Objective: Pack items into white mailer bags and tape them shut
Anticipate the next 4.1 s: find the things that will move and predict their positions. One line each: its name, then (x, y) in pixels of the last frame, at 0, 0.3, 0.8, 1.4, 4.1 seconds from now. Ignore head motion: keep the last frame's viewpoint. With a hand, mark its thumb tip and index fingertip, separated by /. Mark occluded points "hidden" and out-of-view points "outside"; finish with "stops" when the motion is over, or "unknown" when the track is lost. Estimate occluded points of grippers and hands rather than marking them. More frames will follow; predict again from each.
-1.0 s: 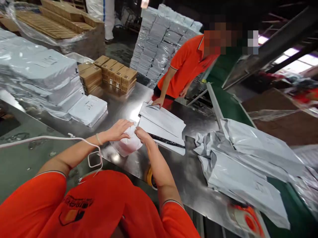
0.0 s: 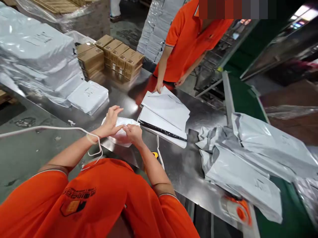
yellow tape dispenser: (156, 157) (156, 157) (156, 157) (154, 160) (133, 126)
left hand: (126, 124)/(121, 109) (123, 130)/(127, 125) (123, 128)/(122, 127) (127, 123)/(128, 119) (114, 115)/(111, 104)
right hand: (124, 125)/(127, 131) (128, 124)/(128, 130) (124, 126)/(127, 131) (143, 166)/(147, 164) (136, 129)/(139, 133)

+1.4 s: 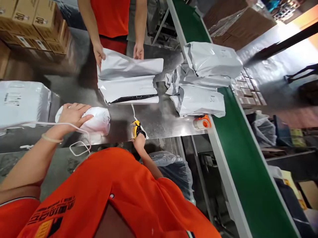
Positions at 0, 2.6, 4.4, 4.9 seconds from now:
white mailer bag package: (87, 121) (81, 129) (96, 131) (95, 131)
yellow tape dispenser: (137, 130) (65, 125) (125, 131) (134, 137)
left hand: (90, 113)/(91, 108) (70, 113)/(57, 103) (80, 138)/(82, 120) (114, 143)/(116, 121)
right hand: (132, 139)/(135, 136) (97, 116)/(105, 117) (128, 134)/(135, 134) (130, 134)/(136, 135)

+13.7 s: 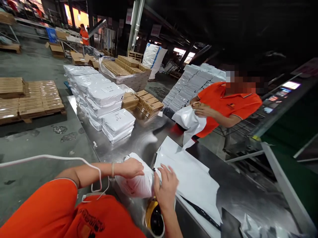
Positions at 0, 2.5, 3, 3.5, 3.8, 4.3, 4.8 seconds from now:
white mailer bag package: (136, 178) (134, 179) (133, 176) (133, 176) (138, 180) (137, 178) (127, 170)
yellow tape dispenser: (155, 217) (154, 183) (150, 181) (149, 178) (151, 185) (151, 213) (132, 174)
left hand: (143, 176)/(139, 175) (151, 162)/(145, 170) (129, 136)/(126, 141) (129, 151)/(130, 143) (125, 175)/(143, 161) (127, 174)/(138, 161) (117, 166)/(128, 147)
right hand: (152, 172)/(151, 168) (158, 196)/(156, 195) (156, 194)/(156, 197) (152, 184)/(153, 189) (159, 200)/(159, 207) (156, 218)/(159, 228) (133, 176)/(137, 183)

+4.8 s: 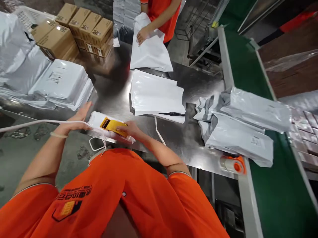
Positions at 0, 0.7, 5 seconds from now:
white mailer bag package: (105, 128) (114, 128) (115, 121)
yellow tape dispenser: (114, 126) (140, 140) (119, 147)
left hand: (97, 129)/(97, 107) (97, 134)/(105, 116) (108, 124)/(110, 117)
right hand: (114, 127)/(121, 130) (144, 143)/(149, 146) (117, 149)/(120, 156)

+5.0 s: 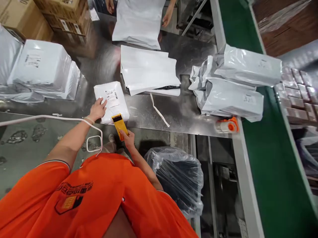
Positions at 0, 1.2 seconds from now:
yellow tape dispenser: (120, 126) (124, 136)
left hand: (105, 108)/(106, 101) (113, 130)/(119, 119)
right hand: (119, 128)/(124, 135) (124, 139)/(128, 144)

